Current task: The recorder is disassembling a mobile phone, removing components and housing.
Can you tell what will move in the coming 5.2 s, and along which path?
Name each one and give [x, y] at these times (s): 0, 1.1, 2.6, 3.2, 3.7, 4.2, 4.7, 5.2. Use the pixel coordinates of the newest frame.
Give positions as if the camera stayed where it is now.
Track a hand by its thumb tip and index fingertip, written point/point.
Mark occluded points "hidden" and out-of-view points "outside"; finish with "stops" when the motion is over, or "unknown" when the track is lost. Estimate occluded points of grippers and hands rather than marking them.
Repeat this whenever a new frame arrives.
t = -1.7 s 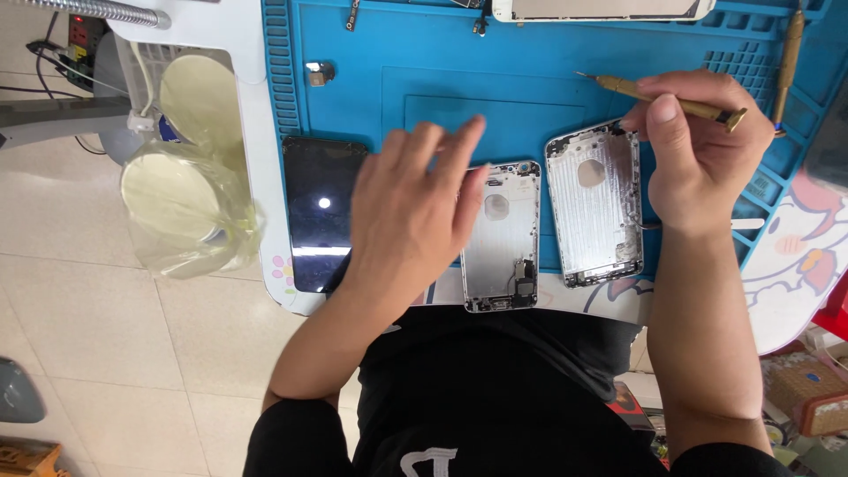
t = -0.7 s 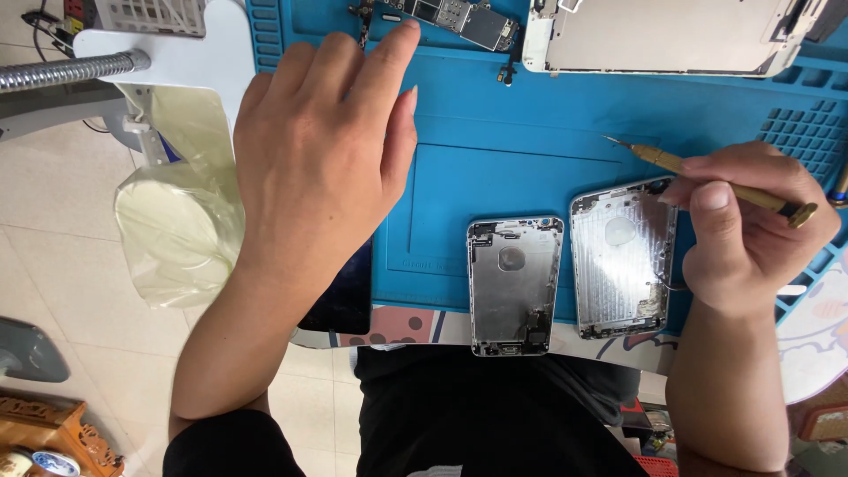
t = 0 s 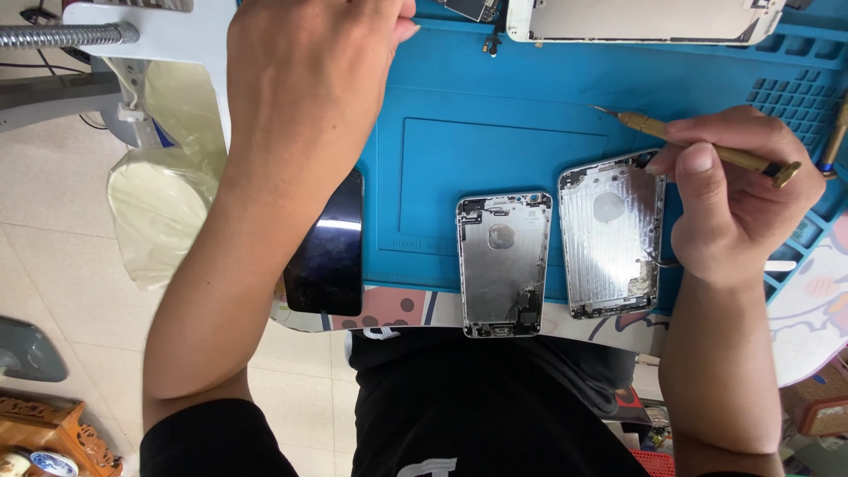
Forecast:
gold precision screwdriver: [702, 144] [666, 197] [570, 198] [593, 188] [592, 187] [593, 187] [614, 202] [600, 183]
silver phone housing with speaker and cables: [504, 265] [504, 265] [504, 265] [505, 251] [504, 249] [505, 248] [508, 249] [519, 248]
left hand: [399, 10]/[389, 2] [435, 216]/[431, 187] [458, 213]/[452, 174] [493, 213]/[481, 199] [497, 212]/[485, 202] [496, 211]/[484, 204] [480, 245]/[467, 211] [485, 240]/[466, 191]
right hand: [691, 144]/[685, 140] [638, 193]/[639, 176] [578, 198]/[557, 189] [618, 183]/[583, 183] [615, 182]/[586, 184] [613, 179]/[584, 182] [656, 203]/[603, 189] [596, 184]/[596, 170]

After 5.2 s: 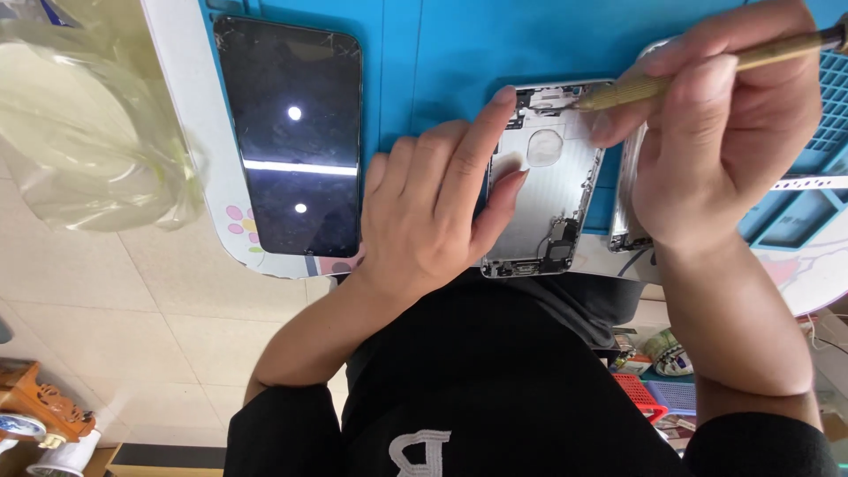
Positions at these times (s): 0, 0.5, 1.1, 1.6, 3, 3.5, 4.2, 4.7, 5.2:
gold precision screwdriver: [696, 76] [658, 123] [641, 134] [631, 148] [545, 130] hidden hidden [574, 163] [780, 114]
silver phone housing with speaker and cables: [543, 180] [538, 180] [537, 182] [537, 182] [542, 201] [539, 209] [537, 211] [539, 214] [549, 213]
left hand: [512, 168]/[501, 95] [511, 168]/[502, 98] [508, 168]/[508, 98] [513, 167]/[507, 101] [512, 171]/[507, 113] [508, 180]/[502, 121] [507, 181]/[508, 116] [514, 183]/[510, 121] [517, 183]/[500, 121]
right hand: [702, 74]/[682, 61] [628, 141]/[640, 95] [601, 142]/[615, 107] [585, 154]/[599, 118] [552, 195]/[604, 160] [574, 148]/[640, 130] [557, 161]/[667, 150] [607, 161]/[658, 157] outside

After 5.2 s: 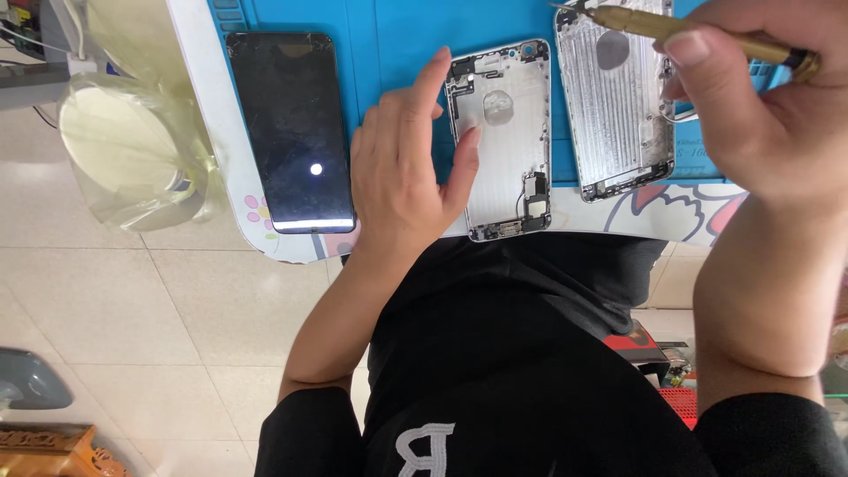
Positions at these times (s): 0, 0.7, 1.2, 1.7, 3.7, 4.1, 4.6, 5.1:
gold precision screwdriver: [689, 33] [659, 153] [751, 92] [752, 79] [760, 72] stops
silver phone housing with speaker and cables: [501, 140] [514, 162] [520, 172] [512, 167] [511, 161] [511, 152] stops
phone logic board: hidden hidden hidden hidden hidden [663, 109] [560, 119] [534, 112]
left hand: [475, 128]/[441, 61] [489, 146]/[458, 77] [489, 151]/[465, 85] [485, 148]/[462, 78] [484, 145]/[469, 80] [488, 146]/[482, 110] [499, 154]/[497, 132] [495, 151]/[509, 117]
right hand: [812, 79]/[789, 77] [664, 158]/[692, 157] [756, 110]/[777, 110] [739, 116]/[757, 101] unknown

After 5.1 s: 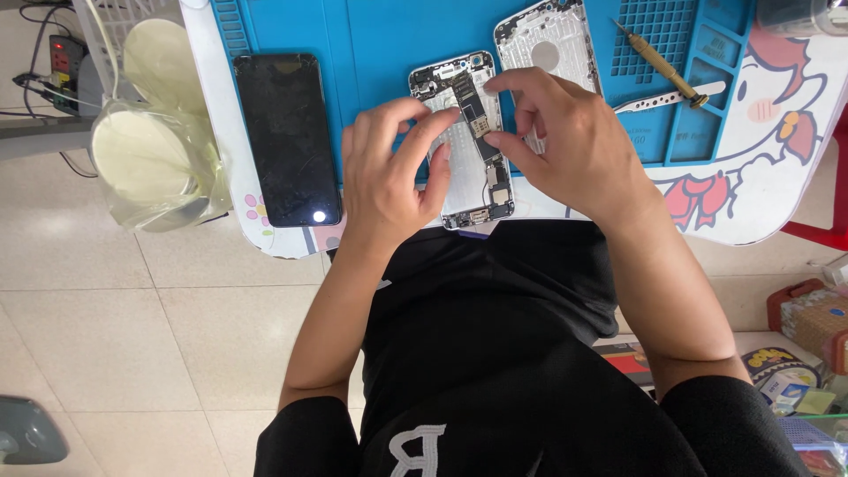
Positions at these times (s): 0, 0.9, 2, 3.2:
left hand: [448, 149]/[452, 117] [439, 135]/[425, 80] [435, 93]/[422, 92] [487, 138]/[489, 107]
right hand: [492, 139]/[493, 88] [508, 177]/[513, 162] [508, 178]/[513, 167] [505, 170]/[511, 163]

